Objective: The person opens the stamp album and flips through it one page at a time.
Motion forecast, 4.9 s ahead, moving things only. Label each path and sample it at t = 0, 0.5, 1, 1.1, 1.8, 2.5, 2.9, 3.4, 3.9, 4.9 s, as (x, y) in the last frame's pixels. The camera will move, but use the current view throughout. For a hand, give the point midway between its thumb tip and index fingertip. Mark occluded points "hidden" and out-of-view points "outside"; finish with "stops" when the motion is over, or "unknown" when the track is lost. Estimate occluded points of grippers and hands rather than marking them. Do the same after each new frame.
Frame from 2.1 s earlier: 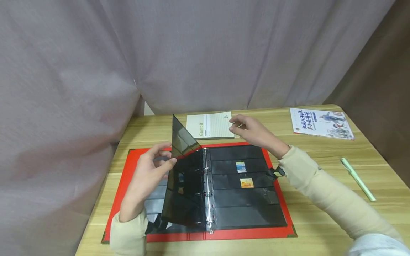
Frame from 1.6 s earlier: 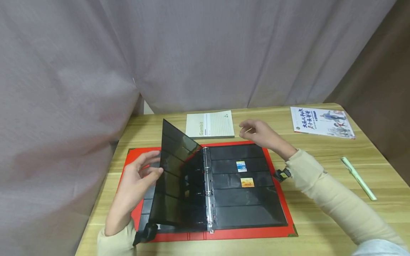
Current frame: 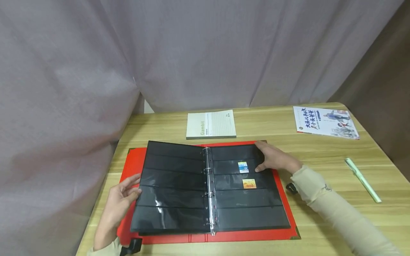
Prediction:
black album page with blue and orange stamps: (247, 186) (247, 186) (247, 186) (247, 186) (247, 186) (247, 186) (248, 186) (248, 185) (248, 184) (242, 177)
left hand: (148, 181) (148, 186) (150, 186) (149, 186) (153, 190) (156, 191) (156, 192) (157, 190) (158, 192) (167, 176)
right hand: (261, 156) (262, 157) (262, 159) (262, 159) (261, 161) (263, 155) (264, 150) (275, 152) (274, 158) (254, 141)

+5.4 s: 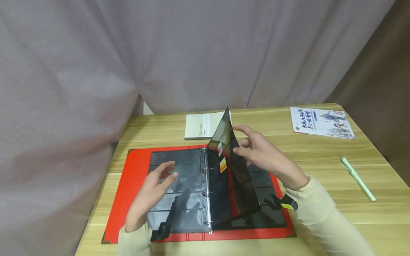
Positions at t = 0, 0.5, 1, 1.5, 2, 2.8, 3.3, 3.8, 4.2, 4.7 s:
black album page with blue and orange stamps: (231, 175) (226, 175) (218, 176) (203, 174) (196, 177) (182, 180) (178, 182) (173, 183) (171, 185) (171, 187)
left hand: (184, 168) (200, 164) (214, 157) (209, 154) (196, 157) (174, 165) (161, 169) (152, 175) (148, 179) (147, 184)
right hand: (239, 138) (230, 137) (219, 136) (202, 137) (211, 133) (245, 141) (251, 148) (257, 154) (259, 156) (259, 158)

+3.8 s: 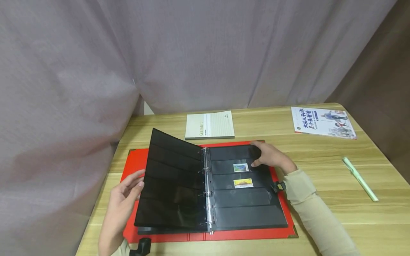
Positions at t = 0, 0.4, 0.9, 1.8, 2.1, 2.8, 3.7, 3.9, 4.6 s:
black album page with green and yellow stamps: (243, 186) (243, 186) (243, 186) (243, 186) (244, 187) (244, 186) (244, 184) (244, 183) (239, 176)
left hand: (153, 176) (149, 180) (148, 184) (152, 191) (153, 192) (156, 192) (155, 193) (154, 193) (161, 176)
right hand: (258, 154) (260, 156) (260, 158) (259, 159) (258, 160) (260, 152) (268, 154) (268, 156) (256, 142)

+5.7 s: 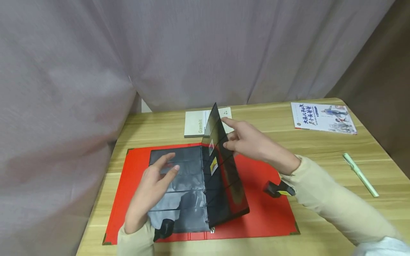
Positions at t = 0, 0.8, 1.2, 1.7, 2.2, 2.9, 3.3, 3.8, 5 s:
black album page with green and yellow stamps: (222, 171) (202, 174) (200, 175) (195, 176) (190, 178) (180, 181) (176, 183) (171, 186) (174, 190)
left hand: (185, 160) (204, 152) (199, 154) (194, 157) (186, 161) (172, 168) (162, 170) (150, 177) (156, 187)
right hand: (229, 131) (198, 137) (203, 134) (224, 133) (243, 144) (249, 154) stops

